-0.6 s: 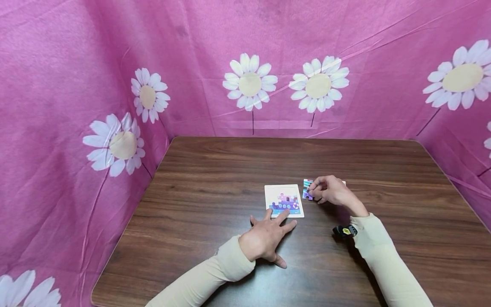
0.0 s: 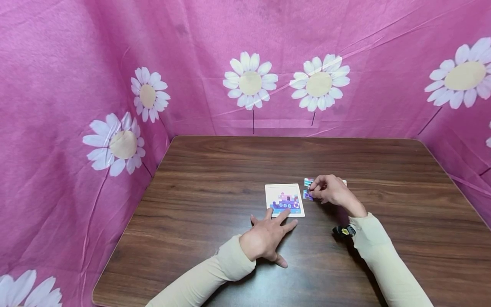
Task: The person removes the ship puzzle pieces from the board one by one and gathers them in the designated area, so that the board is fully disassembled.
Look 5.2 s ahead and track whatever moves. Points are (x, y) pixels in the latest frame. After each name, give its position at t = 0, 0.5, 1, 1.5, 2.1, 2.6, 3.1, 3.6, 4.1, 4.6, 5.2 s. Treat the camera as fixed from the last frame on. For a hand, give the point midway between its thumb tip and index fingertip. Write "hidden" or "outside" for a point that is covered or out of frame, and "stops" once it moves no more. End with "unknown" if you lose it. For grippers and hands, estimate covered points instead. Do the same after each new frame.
right hand: (318, 194) (312, 190) (300, 192) (297, 194) (294, 196) (291, 198) (292, 199) (291, 198) (290, 198) (289, 198) (293, 193)

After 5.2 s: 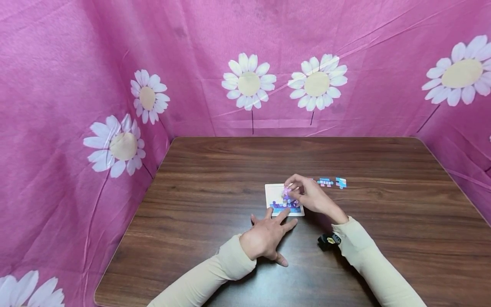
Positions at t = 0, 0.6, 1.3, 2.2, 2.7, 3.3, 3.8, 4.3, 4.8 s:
pink and purple center puzzle piece: (289, 194) (304, 189) (323, 188) (327, 195) stops
right hand: (293, 192) (309, 186) (329, 185) (334, 192) (334, 193) (333, 184) (320, 183) (307, 191) (303, 197)

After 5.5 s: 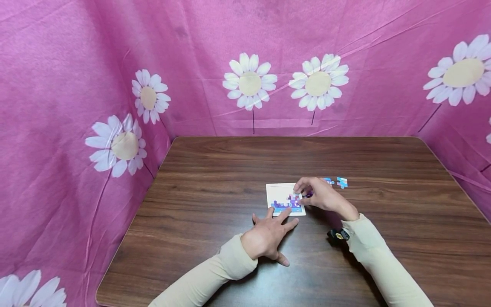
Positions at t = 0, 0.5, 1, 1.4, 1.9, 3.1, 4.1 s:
purple and white edge puzzle piece: (295, 198) (295, 197) (295, 198) (295, 199) (304, 191) (338, 189) (341, 196)
right hand: (303, 199) (301, 200) (300, 200) (300, 202) (307, 193) (339, 191) (350, 196)

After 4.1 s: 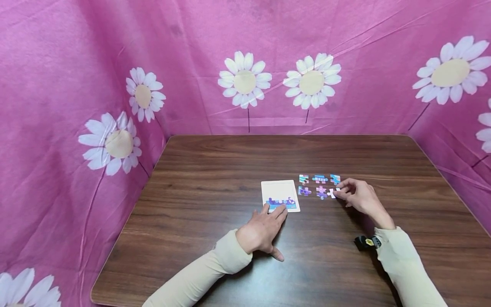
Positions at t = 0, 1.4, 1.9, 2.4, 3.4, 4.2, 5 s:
left hand: (292, 238) (287, 226) (286, 228) (286, 227) (292, 223) unknown
right hand: (343, 192) (343, 192) (341, 186) (304, 190) (280, 195) stops

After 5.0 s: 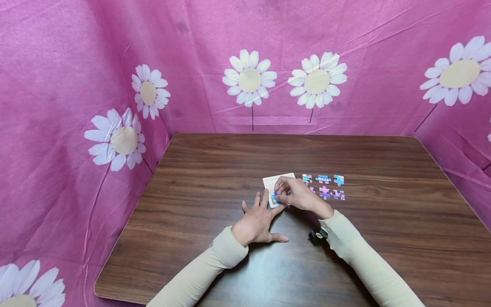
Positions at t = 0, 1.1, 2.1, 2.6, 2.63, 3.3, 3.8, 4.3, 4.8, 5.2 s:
blue and purple corner puzzle piece: (276, 197) (305, 191) (313, 204) (311, 205) stops
right hand: (282, 196) (310, 187) (320, 201) (319, 202) (319, 202) (310, 194) (295, 191) (291, 192) stops

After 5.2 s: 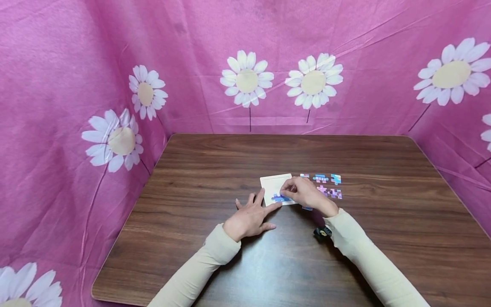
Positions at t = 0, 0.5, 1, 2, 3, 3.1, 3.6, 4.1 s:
blue ship hull puzzle piece: (280, 198) (281, 198) (280, 198) (287, 196) (314, 201) (316, 200) (323, 204) (326, 206)
right hand: (287, 194) (287, 195) (287, 197) (295, 194) (324, 197) (326, 197) (333, 202) (335, 206)

